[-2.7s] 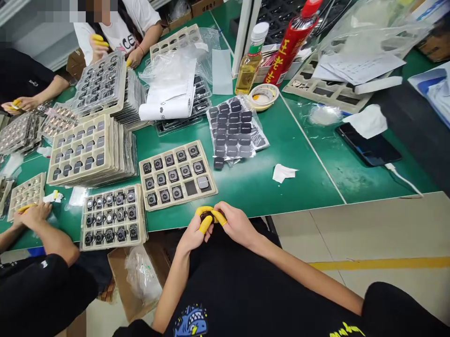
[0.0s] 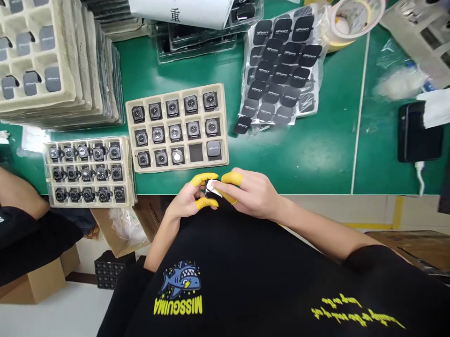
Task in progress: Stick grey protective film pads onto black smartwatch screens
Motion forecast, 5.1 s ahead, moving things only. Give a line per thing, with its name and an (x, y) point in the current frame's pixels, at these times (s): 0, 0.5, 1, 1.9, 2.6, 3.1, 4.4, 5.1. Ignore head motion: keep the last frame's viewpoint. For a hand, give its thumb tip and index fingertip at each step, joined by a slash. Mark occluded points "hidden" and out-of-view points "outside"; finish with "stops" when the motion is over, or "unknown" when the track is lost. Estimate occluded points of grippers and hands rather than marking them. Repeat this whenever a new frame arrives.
black smartwatch: (210, 189) (204, 188) (200, 187) (200, 185) (204, 190) (207, 191) (200, 191) (198, 186)
small white wiping cloth: (214, 187) (213, 195) (216, 186) (210, 183) (201, 183) (200, 202) (215, 191) (217, 174)
left hand: (218, 206)/(218, 179) (208, 204)/(209, 176) (205, 204)/(202, 176) (205, 208)/(202, 173) (210, 209)/(209, 179) (209, 213)/(215, 181) (203, 214)/(204, 180) (204, 207)/(201, 175)
right hand: (223, 188)/(209, 188) (218, 194)/(212, 193) (227, 184)/(220, 186) (221, 181)/(214, 181) (212, 179)/(207, 182) (208, 196)/(207, 201) (225, 189)/(219, 190) (225, 174)/(221, 176)

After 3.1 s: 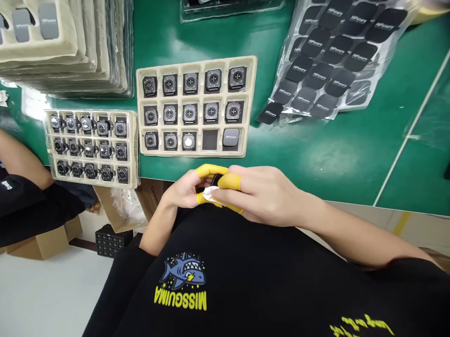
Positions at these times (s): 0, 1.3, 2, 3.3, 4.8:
black smartwatch: (217, 183) (210, 182) (209, 177) (193, 164) (268, 149)
small white wiping cloth: (211, 195) (231, 184) (233, 165) (234, 154) (345, 140)
clear sheet of grey film pads: (316, 66) (316, 66) (316, 66) (316, 66) (303, 101)
left hand: (217, 206)/(227, 173) (210, 207)/(215, 170) (212, 199)/(213, 164) (200, 182)/(195, 151) (274, 167)/(271, 140)
right hand: (219, 189)/(216, 194) (241, 184)/(234, 184) (241, 166)/(236, 168) (246, 154)/(236, 154) (299, 137)/(280, 132)

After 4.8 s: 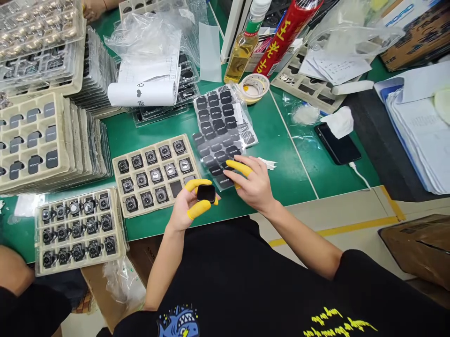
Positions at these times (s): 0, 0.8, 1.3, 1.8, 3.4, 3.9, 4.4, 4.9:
black smartwatch: (206, 194) (239, 244) (230, 287) (213, 260) (188, 224) (195, 228) stops
clear sheet of grey film pads: (219, 157) (239, 206) (241, 252) (215, 235) (205, 219) (212, 236) (210, 235) (211, 230)
grey protective film pad: hidden hidden hidden (207, 224) (237, 214) (195, 230) stops
left hand: (210, 206)/(209, 186) (248, 274)/(252, 233) (241, 329)/(239, 273) (225, 286)/(220, 244) (196, 246)/(186, 212) (204, 254)/(195, 212) (203, 253)/(192, 214) (201, 250)/(193, 212)
right hand: (234, 174)/(222, 174) (268, 266)/(250, 208) (248, 230)/(241, 237) (212, 223)/(207, 221) (241, 226)/(240, 227) (194, 228)/(201, 227) stops

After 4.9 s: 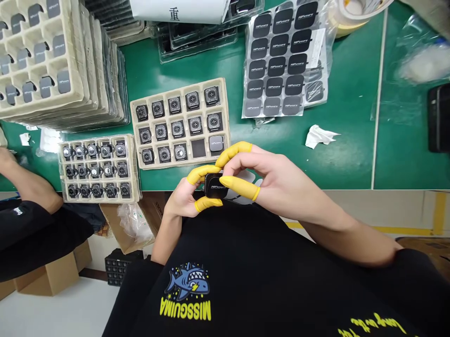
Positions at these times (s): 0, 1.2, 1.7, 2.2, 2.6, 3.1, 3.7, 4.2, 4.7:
black smartwatch: (214, 185) (213, 185) (212, 183) (210, 182) (203, 142) (197, 149) stops
black smartwatch: (214, 122) (214, 122) (214, 122) (214, 122) (214, 122) (212, 122) (214, 150) (205, 172) (206, 175)
clear sheet of grey film pads: (240, 189) (239, 188) (234, 186) (228, 198) (202, 186) (196, 187) (206, 177) (222, 192) (220, 189)
grey protective film pad: (218, 185) (215, 185) (212, 183) (210, 182) (203, 142) (197, 149) stops
left hand: (218, 209)/(216, 170) (218, 208)/(217, 171) (217, 206)/(213, 169) (214, 198)/(209, 165) (182, 195)/(168, 166) (177, 194)/(168, 170) (204, 183)/(193, 156) (214, 188)/(210, 173) (213, 187)/(205, 167)
right hand: (220, 179)/(227, 186) (218, 178)/(226, 186) (213, 188)/(216, 167) (202, 175)/(210, 177) (203, 140)/(202, 144) (212, 128)/(215, 117) (208, 156)/(209, 145) (208, 167)/(204, 167) (225, 165)/(221, 168)

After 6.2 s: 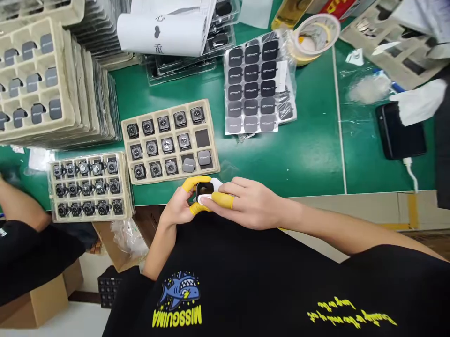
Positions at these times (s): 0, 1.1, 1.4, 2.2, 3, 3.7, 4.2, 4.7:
black smartwatch: (205, 190) (189, 190) (188, 190) (183, 192) (175, 192) (185, 194) (131, 209) (164, 221)
small white wiping cloth: (204, 199) (194, 191) (185, 182) (201, 192) (223, 179) (291, 149) stops
clear sheet of grey film pads: (217, 187) (207, 188) (206, 199) (204, 191) (207, 190) (219, 181) (228, 214) (219, 213)
left hand: (212, 207)/(210, 180) (195, 207)/(197, 178) (195, 209)/(196, 179) (191, 211)/(189, 179) (184, 212)/(179, 178) (193, 216)/(188, 179) (125, 238)/(141, 203) (154, 251)/(176, 212)
right hand: (215, 204)/(196, 204) (205, 197)/(197, 198) (199, 190)/(192, 189) (215, 193)/(201, 193) (238, 177)/(220, 176) (252, 188)/(245, 170) (242, 193)/(227, 200) (238, 201)/(222, 210)

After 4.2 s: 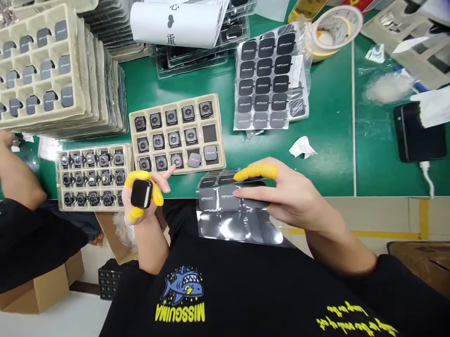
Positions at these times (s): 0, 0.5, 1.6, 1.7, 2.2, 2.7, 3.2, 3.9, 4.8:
black smartwatch: (141, 194) (174, 207) (189, 202) (190, 201) (189, 202) (184, 199) (187, 182) (200, 188) (201, 189)
clear sheet of grey film pads: (236, 208) (228, 205) (220, 195) (227, 204) (222, 198) (219, 196) (215, 177) (223, 185) (223, 185)
grey protective film pad: hidden hidden (235, 185) (235, 185) (236, 188) (232, 187) (246, 190) (200, 187) (200, 188)
left hand: (132, 224)/(149, 192) (161, 239)/(183, 202) unknown
right hand: (251, 188)/(235, 194) (247, 194)/(230, 202) (229, 183)/(227, 169) (228, 188)/(225, 174) (232, 190)/(229, 180) (231, 184)/(228, 185) (253, 192)/(254, 195) (197, 185)/(204, 185) (202, 184)/(202, 188)

